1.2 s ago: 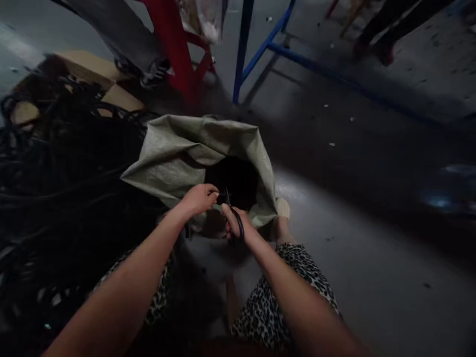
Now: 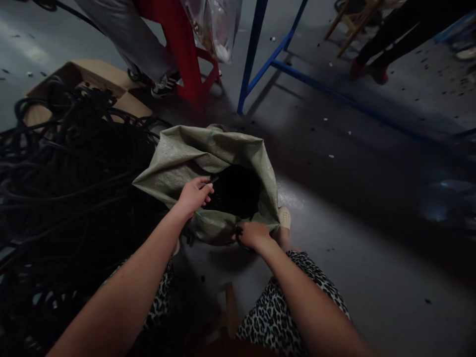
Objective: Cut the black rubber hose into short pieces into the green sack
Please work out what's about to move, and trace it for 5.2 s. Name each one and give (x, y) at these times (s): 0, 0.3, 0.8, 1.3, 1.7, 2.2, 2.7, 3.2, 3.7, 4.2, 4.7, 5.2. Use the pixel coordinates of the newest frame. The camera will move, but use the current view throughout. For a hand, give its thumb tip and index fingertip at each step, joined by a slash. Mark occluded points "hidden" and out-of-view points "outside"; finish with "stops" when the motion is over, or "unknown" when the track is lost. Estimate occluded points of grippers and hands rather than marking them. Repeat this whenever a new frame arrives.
black-handled scissors: (239, 232) (234, 235) (242, 203) (216, 241) (245, 229) (257, 230) (259, 255) (266, 282) (270, 294) (285, 337) (266, 325) (258, 315)
black rubber hose: (206, 184) (196, 196) (188, 195) (182, 204) (191, 218) (181, 225) (178, 231) (178, 261) (166, 322) (182, 325) (206, 306) (215, 304)
green woven sack: (214, 182) (214, 183) (214, 185) (216, 188) (216, 189) (216, 193) (213, 203) (224, 224) (222, 239) (221, 233) stops
left hand: (213, 186)/(212, 182) (207, 180)/(207, 177) (196, 181)/(197, 178) (190, 186)/(191, 185) (201, 217)/(197, 214) (193, 220)/(188, 227) (192, 227)/(186, 234) (191, 267)/(186, 262) (181, 322)/(185, 308) outside/(265, 346) outside/(259, 355) (240, 330)/(231, 311)
right hand: (232, 240)/(240, 235) (232, 245)/(238, 238) (240, 209)/(244, 205) (219, 253)/(218, 244) (247, 234)/(248, 226) (266, 231)/(262, 227) (268, 261)/(264, 254) (274, 286)/(270, 279) (266, 302)/(273, 291) (305, 320)/(285, 333) (262, 343)/(261, 313) (254, 333)/(254, 297)

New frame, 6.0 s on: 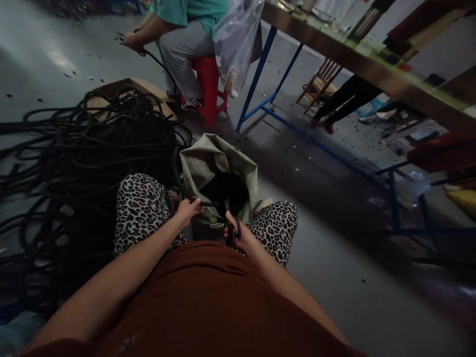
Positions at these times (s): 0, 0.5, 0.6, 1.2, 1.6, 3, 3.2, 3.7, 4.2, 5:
black-handled scissors: (231, 220) (220, 222) (220, 221) (225, 220) (224, 220) hidden (228, 212) stops
black rubber hose: (187, 195) (179, 194) (181, 194) (190, 195) (190, 193) (199, 187) stops
left hand: (202, 199)/(199, 199) (196, 198)/(194, 198) (197, 198)/(196, 198) (206, 198)/(204, 199) (206, 198)/(204, 199) (213, 194)/(212, 193) stops
right hand: (227, 212)/(227, 223) (213, 217)/(215, 225) (215, 217)/(216, 225) (219, 215)/(221, 223) (218, 216)/(220, 222) unknown

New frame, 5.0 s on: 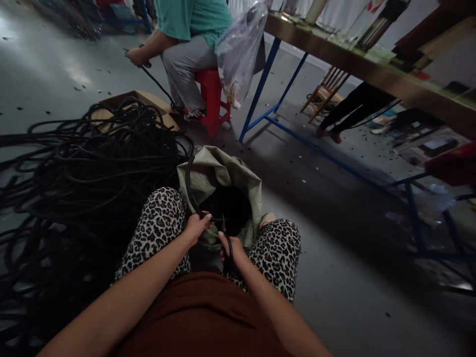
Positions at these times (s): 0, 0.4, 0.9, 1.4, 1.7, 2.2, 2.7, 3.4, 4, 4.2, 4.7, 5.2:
left hand: (213, 215)/(210, 214) (208, 212)/(206, 212) (209, 213)/(206, 212) (206, 210)/(204, 209) (205, 209)/(203, 208) (208, 210)/(206, 210) (209, 211)/(207, 211) (208, 209)/(205, 209) (205, 212)/(205, 211) stops

